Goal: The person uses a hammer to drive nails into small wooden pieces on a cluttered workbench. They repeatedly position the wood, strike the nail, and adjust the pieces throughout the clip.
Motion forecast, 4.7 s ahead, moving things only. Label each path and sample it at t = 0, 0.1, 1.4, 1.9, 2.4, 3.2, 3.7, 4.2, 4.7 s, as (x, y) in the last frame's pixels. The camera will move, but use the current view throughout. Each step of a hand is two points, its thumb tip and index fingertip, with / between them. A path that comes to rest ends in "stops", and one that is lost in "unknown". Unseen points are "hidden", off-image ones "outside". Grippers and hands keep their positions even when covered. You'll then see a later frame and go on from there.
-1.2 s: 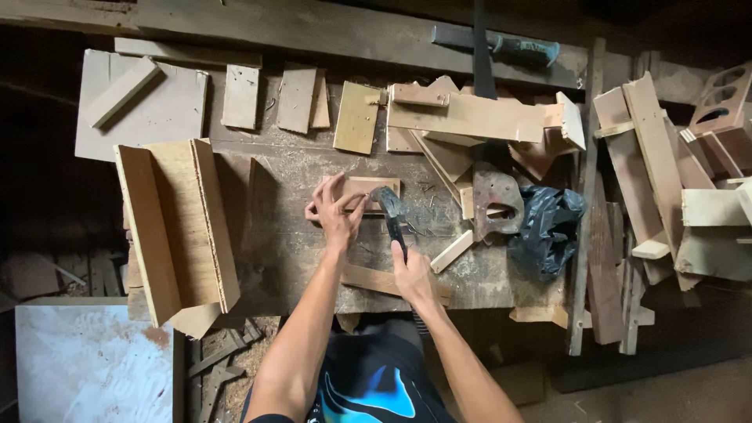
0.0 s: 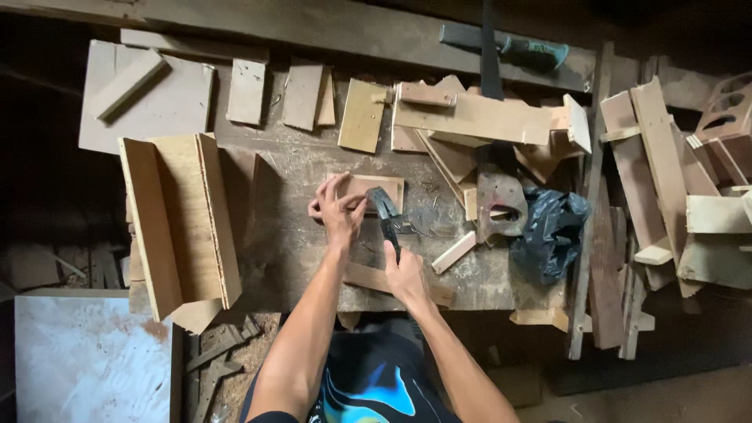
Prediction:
left hand: (366, 201)/(361, 196) (367, 198)/(361, 194) (376, 209)/(350, 179) stops

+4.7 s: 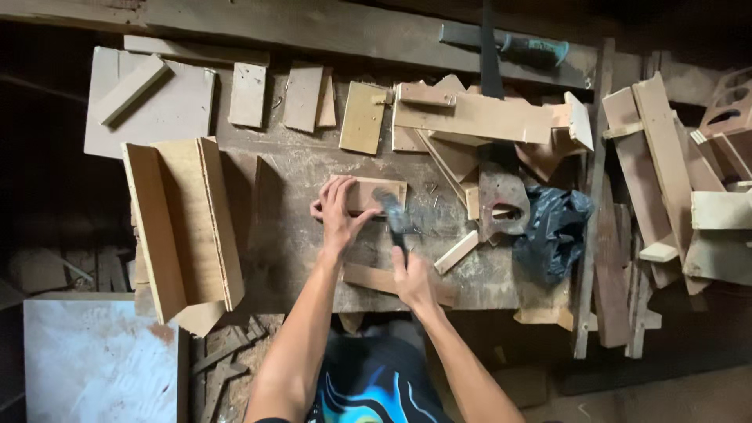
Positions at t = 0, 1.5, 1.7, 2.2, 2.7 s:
left hand: (376, 216)/(353, 184) (369, 220)/(354, 181) (359, 218)/(350, 180) (355, 218)/(353, 182) (354, 226)/(352, 181)

